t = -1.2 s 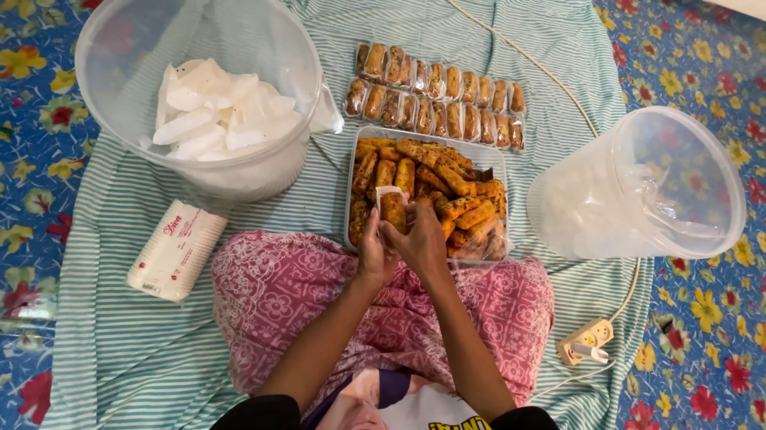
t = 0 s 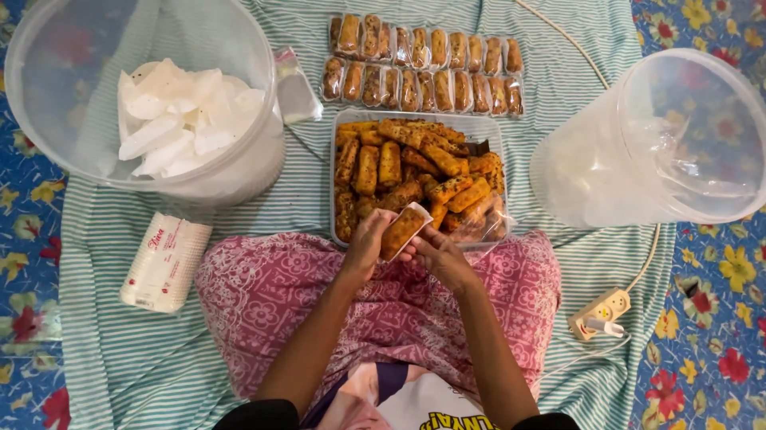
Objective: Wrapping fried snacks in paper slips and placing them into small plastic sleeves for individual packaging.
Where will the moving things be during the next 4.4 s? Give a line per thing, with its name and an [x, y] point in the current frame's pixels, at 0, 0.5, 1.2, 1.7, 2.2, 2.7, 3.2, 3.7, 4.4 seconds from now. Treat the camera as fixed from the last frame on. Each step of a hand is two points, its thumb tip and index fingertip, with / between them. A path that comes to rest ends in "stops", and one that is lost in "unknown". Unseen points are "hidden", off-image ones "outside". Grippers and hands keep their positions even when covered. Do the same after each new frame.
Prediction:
fried snack in white paper slip: [405, 232] [410, 224] [393, 206] [387, 202] [393, 209] [405, 216] [400, 212] [383, 182] [384, 172]
small clear plastic sleeve: [486, 225] [486, 225] [488, 220] [479, 183] [471, 186] [471, 189] [470, 188] [471, 191] [466, 194]
left hand: [390, 214]/[396, 218] [410, 242]/[408, 207] [397, 225]/[386, 197] [391, 222]/[378, 194] [395, 227]/[385, 198] [405, 231]/[399, 202] [401, 228]/[393, 200] [383, 199]/[375, 172] [410, 200]/[398, 190]
right hand: [410, 240]/[405, 226] [421, 233]/[418, 222] [463, 245]/[455, 236] [458, 224]/[471, 209] [444, 219]/[462, 203] [450, 212]/[458, 208] [454, 215]/[460, 208] [448, 218]/[463, 206] [454, 221]/[456, 218]

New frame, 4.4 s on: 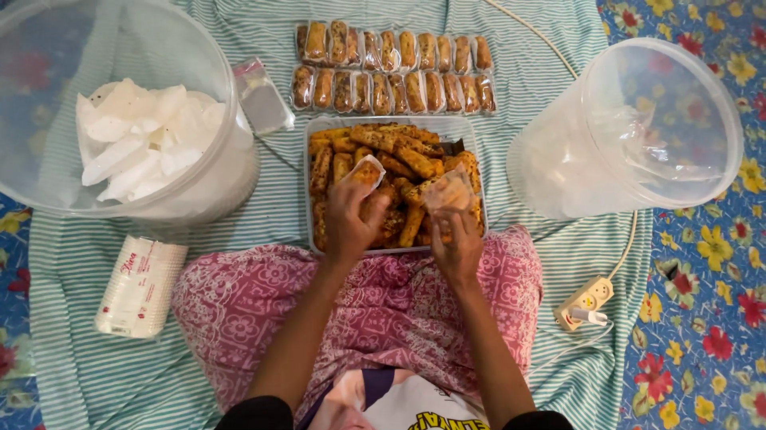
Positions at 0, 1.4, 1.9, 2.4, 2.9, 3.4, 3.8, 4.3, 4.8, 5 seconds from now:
small clear plastic sleeve: [448, 192] [432, 211] [400, 161] [394, 165] [400, 166] [413, 187] [440, 208] [437, 212] [447, 203] [448, 199]
left hand: [389, 203]/[377, 194] [410, 237]/[408, 221] [404, 205]/[406, 192] [409, 217]/[406, 200] [411, 218]/[406, 195] [397, 203]/[397, 198] [413, 226]/[417, 222] [417, 225]/[415, 220] [412, 214]/[408, 203] [386, 195]/[370, 162]
right hand: [436, 221]/[437, 218] [416, 240]/[415, 238] [416, 206]/[414, 198] [417, 205]/[411, 205] [414, 206]/[414, 201] [416, 212]/[420, 212] [473, 200]/[424, 182] [453, 198]/[429, 187] [466, 196]/[442, 183] [482, 187]/[459, 173]

